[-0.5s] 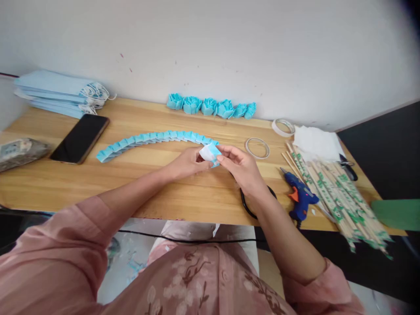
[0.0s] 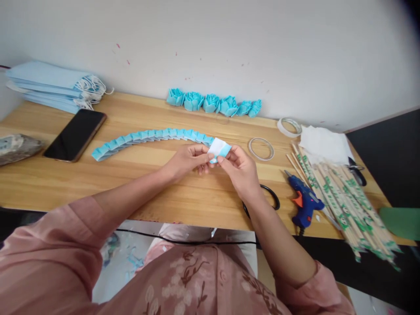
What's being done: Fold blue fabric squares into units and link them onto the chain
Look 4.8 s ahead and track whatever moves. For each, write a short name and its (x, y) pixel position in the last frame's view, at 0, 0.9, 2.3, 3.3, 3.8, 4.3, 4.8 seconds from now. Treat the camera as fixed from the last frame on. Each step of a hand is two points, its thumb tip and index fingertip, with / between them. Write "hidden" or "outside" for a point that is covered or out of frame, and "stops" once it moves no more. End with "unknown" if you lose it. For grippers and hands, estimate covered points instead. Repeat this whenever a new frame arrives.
small blue and white fabric square: (219, 150) (218, 154) (217, 160) (216, 155) stops
left hand: (220, 156)/(211, 161) (220, 158)/(214, 164) (219, 166)/(212, 175) (218, 155)/(207, 165) (219, 157)/(207, 165) (219, 158)/(207, 166) (220, 155)/(206, 165)
right hand: (218, 157)/(220, 150) (224, 161)/(220, 162) (219, 163)/(219, 151) (230, 157)/(226, 146) (220, 163)/(218, 163) (219, 163)/(221, 163) (217, 165)/(215, 163)

